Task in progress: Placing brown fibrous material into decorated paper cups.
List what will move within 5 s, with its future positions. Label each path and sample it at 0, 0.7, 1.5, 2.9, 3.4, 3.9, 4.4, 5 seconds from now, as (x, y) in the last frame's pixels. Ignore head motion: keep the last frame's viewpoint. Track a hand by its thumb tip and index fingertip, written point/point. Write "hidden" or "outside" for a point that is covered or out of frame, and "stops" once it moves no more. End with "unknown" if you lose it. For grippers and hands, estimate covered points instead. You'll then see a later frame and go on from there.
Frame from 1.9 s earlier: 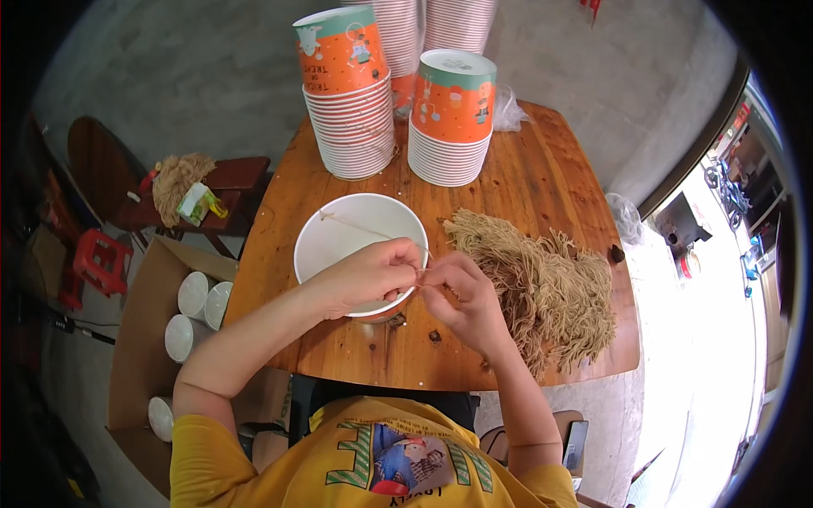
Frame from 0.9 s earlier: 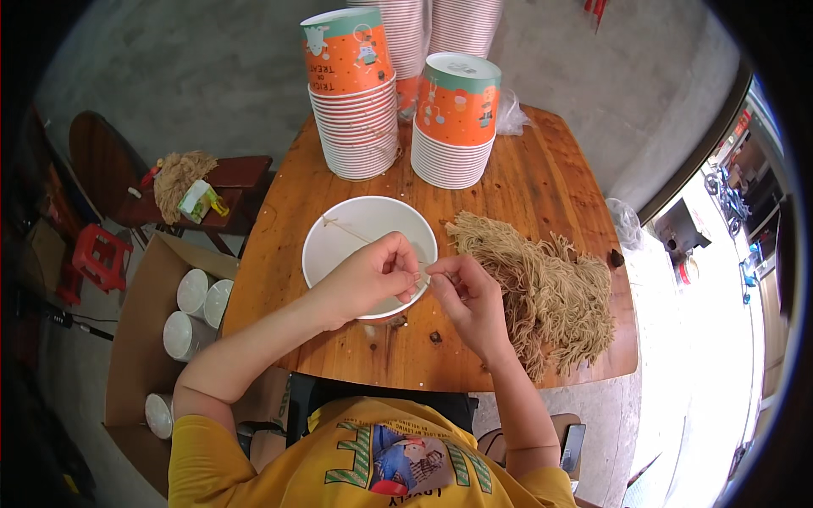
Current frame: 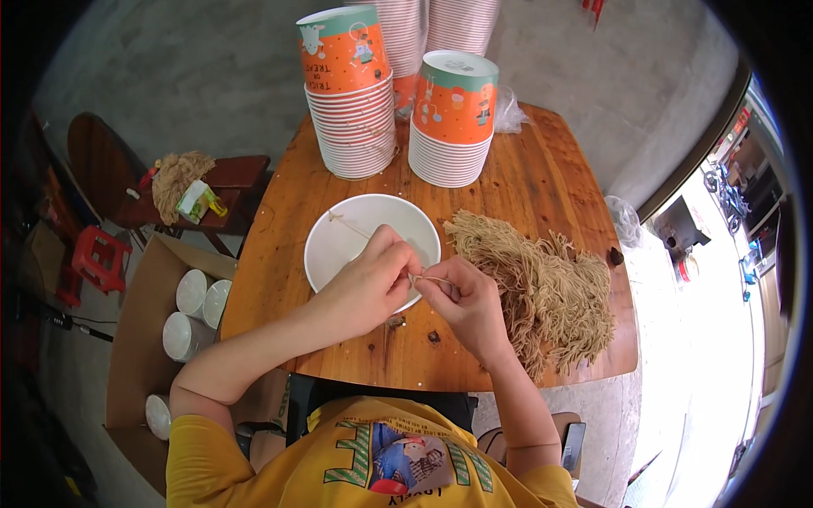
brown twine strand: (371, 237) (374, 239) (421, 272) (420, 272) (422, 268) (384, 244) (381, 244) (385, 237)
left hand: (406, 283)/(410, 275) (405, 275)/(405, 263) (419, 279)/(424, 264) (413, 269)/(413, 248) (416, 270)/(414, 250) (421, 285)/(430, 257) (421, 281)/(425, 256) (414, 278)/(413, 258)
right hand: (422, 286)/(427, 281) (426, 286)/(432, 281) (427, 291)/(429, 284) (427, 278)/(428, 271) (442, 287)/(439, 276) (441, 280)/(440, 278) (438, 279)/(434, 272) (445, 285)/(453, 284)

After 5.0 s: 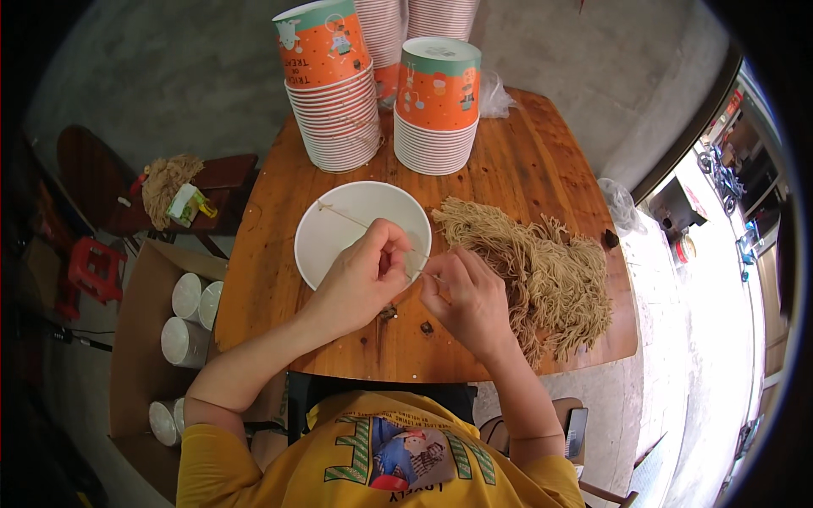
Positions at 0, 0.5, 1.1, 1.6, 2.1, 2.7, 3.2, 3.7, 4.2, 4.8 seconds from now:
orange decorated paper cup: (362, 240) (365, 239) (359, 241) (362, 250) (366, 252) (369, 250) (336, 285) outside (321, 29) (320, 39)
brown twine strand: (370, 229) (400, 237) (388, 244) (377, 243) (381, 254) (387, 242) (395, 204) hidden hidden hidden
left hand: (401, 269)/(399, 249) (399, 305)/(386, 287) (410, 295)/(403, 285) (403, 288)/(400, 285) (398, 288)/(394, 295) (407, 321)/(403, 305) (308, 229)/(313, 215) outside (289, 16)/(289, 17) (304, 134)/(300, 124)
right hand: (433, 274)/(441, 273) (440, 274)/(437, 261) (436, 288)/(414, 271) (402, 264)/(392, 255) (393, 250)/(385, 240) (394, 234)/(387, 227) (449, 200)/(441, 186) outside (357, 21)/(372, 9) (424, 77)/(433, 50)

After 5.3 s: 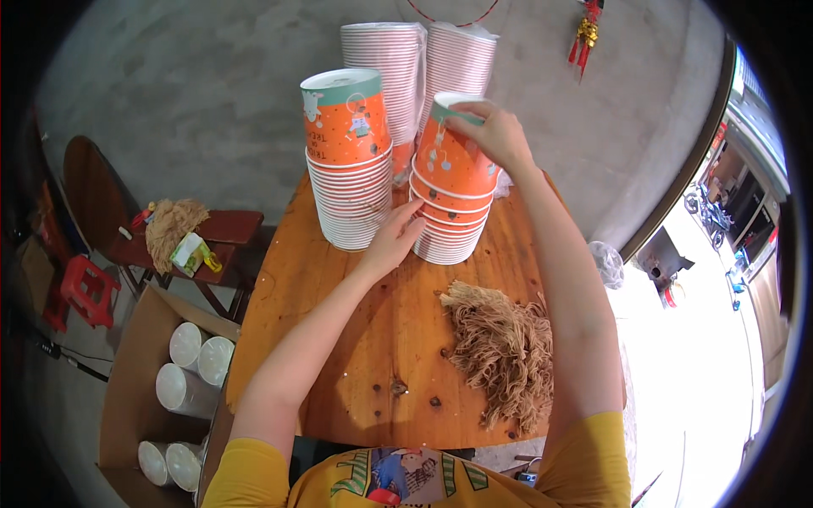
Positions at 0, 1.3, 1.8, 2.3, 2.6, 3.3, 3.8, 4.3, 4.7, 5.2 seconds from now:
orange decorated paper cup: (457, 145) (390, 308) (394, 305) (392, 307) (392, 307) (392, 307) (392, 307) (392, 307) (389, 306) (383, 311)
brown twine strand: hidden (534, 283) (426, 349) (417, 361) (417, 374) (405, 393) (414, 388) (413, 390) (422, 349) (413, 337)
left hand: (421, 220)/(418, 201) (397, 346)/(404, 334) (405, 356)/(420, 328) (400, 371)/(403, 364) (394, 384)/(399, 385) (401, 396)/(390, 395) (398, 400)/(402, 391) (401, 395)/(404, 387) (393, 346)/(405, 334) (394, 347)/(408, 325)
right hand: (451, 120)/(458, 110) (531, 283)/(527, 292) (436, 345)/(424, 347) (433, 358)/(425, 359) (437, 370)/(430, 368) (412, 397)/(413, 393) (417, 386)/(413, 384) (416, 385)/(416, 385) (419, 354)/(428, 352) (411, 341)/(425, 341)

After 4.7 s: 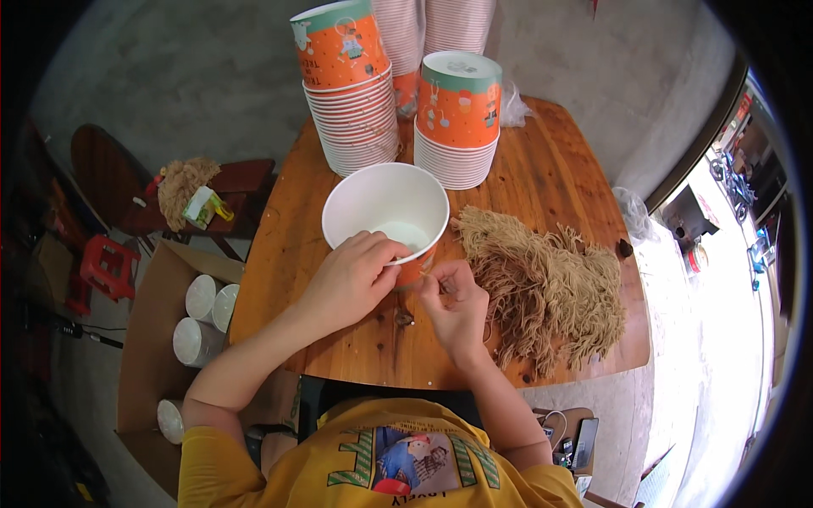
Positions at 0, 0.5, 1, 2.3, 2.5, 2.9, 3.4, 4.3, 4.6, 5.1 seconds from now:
brown twine strand: (426, 274) (414, 258) (421, 265) (424, 229) (437, 234) (437, 228) (448, 239) (420, 250) (437, 238) (430, 235)
left hand: (391, 267)/(404, 254) (391, 267)/(407, 243) (397, 273)/(413, 255) (426, 243)/(430, 227) (426, 238)/(430, 233) (439, 240)/(443, 242) (441, 242)/(440, 250) (428, 238)/(435, 233) (430, 244)/(435, 235) (425, 251)/(439, 233)
right hand: (422, 279)/(432, 278) (412, 264)/(427, 262) (415, 268)/(428, 264) (432, 228)/(428, 231) (443, 234)/(443, 232) (432, 219)/(433, 214) (459, 241)/(463, 235) (436, 261)/(433, 253) (440, 246)/(441, 243) (433, 246)/(441, 247)

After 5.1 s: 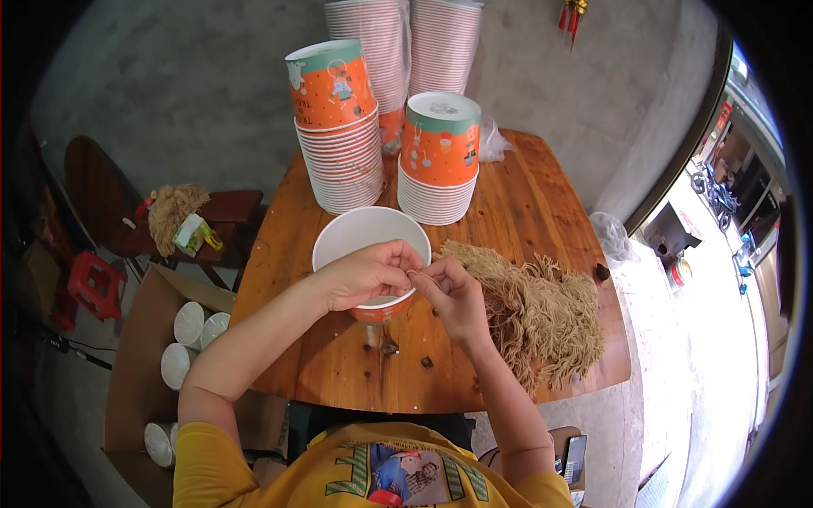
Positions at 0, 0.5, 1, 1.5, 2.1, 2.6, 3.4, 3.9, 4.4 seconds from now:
brown twine strand: (412, 272) (415, 272) (417, 281) (417, 281) (417, 284) (419, 289) (418, 286) (419, 292) (426, 288)
left hand: (408, 287)/(421, 269) (405, 288)/(424, 269) (406, 286)/(424, 262) (408, 283)/(417, 276) (405, 289)/(411, 276) (412, 289)/(406, 286) (413, 286)/(410, 276) (415, 284)/(413, 263) (420, 279)/(417, 265)
right hand: (415, 282)/(423, 282) (421, 277)/(425, 280) (423, 288)/(425, 284) (422, 289)/(426, 288) (424, 288)/(424, 289) (424, 291)/(424, 287) (423, 290)/(423, 288) (429, 289)/(431, 285) (434, 291)/(440, 285)

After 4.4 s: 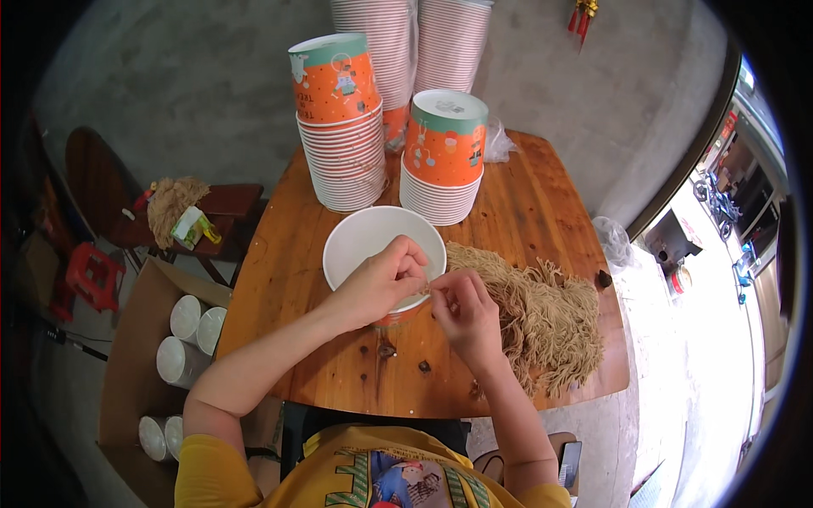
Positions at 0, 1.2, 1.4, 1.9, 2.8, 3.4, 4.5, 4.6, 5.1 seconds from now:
brown twine strand: (427, 291) (431, 269) (430, 271) (429, 287) (430, 294) (434, 288) (435, 294) (434, 295) (435, 287)
left hand: (421, 281)/(418, 266) (429, 290)/(427, 262) (428, 290)/(425, 262) (429, 289)/(424, 263) (426, 294)/(425, 271) (425, 290)/(423, 269) (422, 297)/(423, 290) stops

